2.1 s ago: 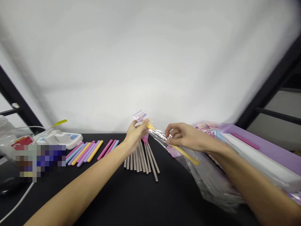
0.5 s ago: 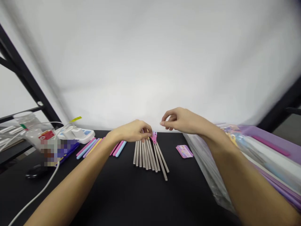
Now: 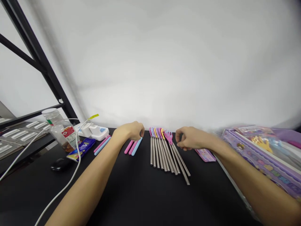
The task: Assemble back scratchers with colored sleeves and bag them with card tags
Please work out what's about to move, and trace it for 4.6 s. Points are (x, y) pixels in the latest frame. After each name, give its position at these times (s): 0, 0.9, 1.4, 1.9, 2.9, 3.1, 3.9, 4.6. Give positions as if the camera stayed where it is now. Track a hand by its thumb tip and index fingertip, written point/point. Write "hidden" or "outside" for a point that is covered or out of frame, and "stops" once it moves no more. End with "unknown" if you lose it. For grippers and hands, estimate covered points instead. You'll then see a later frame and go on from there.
light blue sleeve: (136, 147) (140, 148) (151, 150) (157, 152) (163, 155) (161, 154) (156, 137) (165, 133)
telescopic metal back scratcher with blue claw: (180, 157) (180, 157) (183, 153) (185, 137) (192, 121) (195, 123) (185, 126) (189, 133)
left hand: (136, 139)/(141, 138) (144, 144)/(148, 138) (155, 146)/(160, 144) (164, 152)/(172, 146) (173, 156)/(176, 151) (172, 154)/(173, 152) (172, 137)/(166, 141) (176, 134)/(168, 140)
right hand: (182, 146)/(178, 144) (176, 149)/(172, 145) (174, 147)/(173, 140) (177, 132)/(177, 130) (183, 114)/(187, 116) (188, 118)/(190, 119) (197, 120)/(189, 122) (189, 137)/(198, 142)

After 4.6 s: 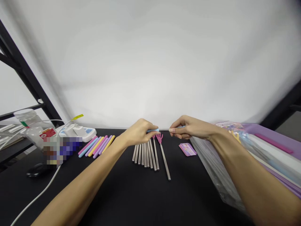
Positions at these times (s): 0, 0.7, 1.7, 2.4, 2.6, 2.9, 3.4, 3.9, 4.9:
light blue sleeve: (150, 131) (142, 131) (100, 121) (68, 106) (51, 107) (31, 98) (26, 104) (61, 110) (120, 126)
telescopic metal back scratcher with blue claw: (168, 130) (168, 133) (155, 128) (141, 121) (132, 122) (120, 116) (118, 118) (136, 121) (159, 128)
left hand: (159, 131)/(152, 138) (150, 132)/(151, 134) (152, 129)/(150, 127) (143, 115)/(136, 124) (150, 120)/(142, 126) (136, 111)/(130, 119) (140, 113)/(134, 121) (141, 112)/(135, 117) (149, 119)/(142, 127)
right hand: (169, 133)/(178, 138) (171, 138)/(174, 141) (162, 131)/(169, 137) (166, 134)/(180, 131) (162, 133)/(175, 131) (166, 133)/(178, 132) (169, 131)/(180, 134) (167, 131)/(177, 133) (167, 130)/(175, 133)

